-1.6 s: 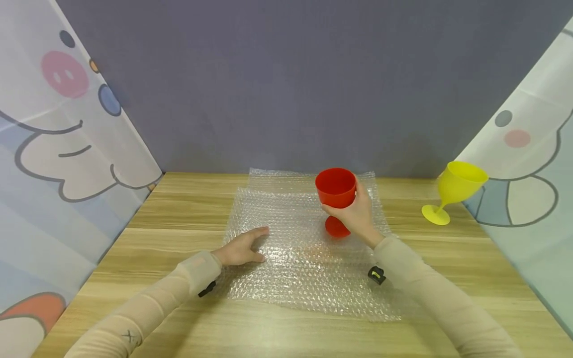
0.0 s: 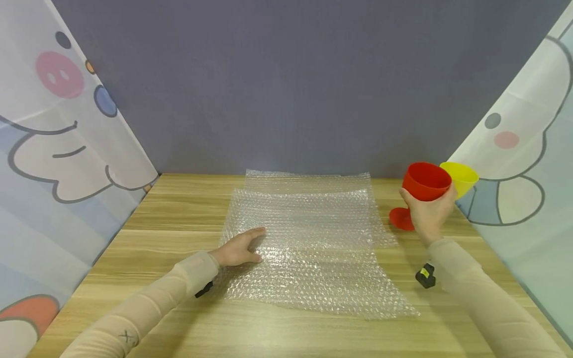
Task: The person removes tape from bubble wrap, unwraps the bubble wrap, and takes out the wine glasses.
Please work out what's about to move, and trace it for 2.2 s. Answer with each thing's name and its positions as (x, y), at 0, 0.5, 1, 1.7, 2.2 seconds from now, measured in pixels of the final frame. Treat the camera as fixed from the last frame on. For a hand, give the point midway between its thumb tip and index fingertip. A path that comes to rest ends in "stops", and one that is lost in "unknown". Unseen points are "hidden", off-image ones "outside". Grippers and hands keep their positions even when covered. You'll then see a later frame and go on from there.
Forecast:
right hand: (432, 180) (440, 183) (442, 186) stops

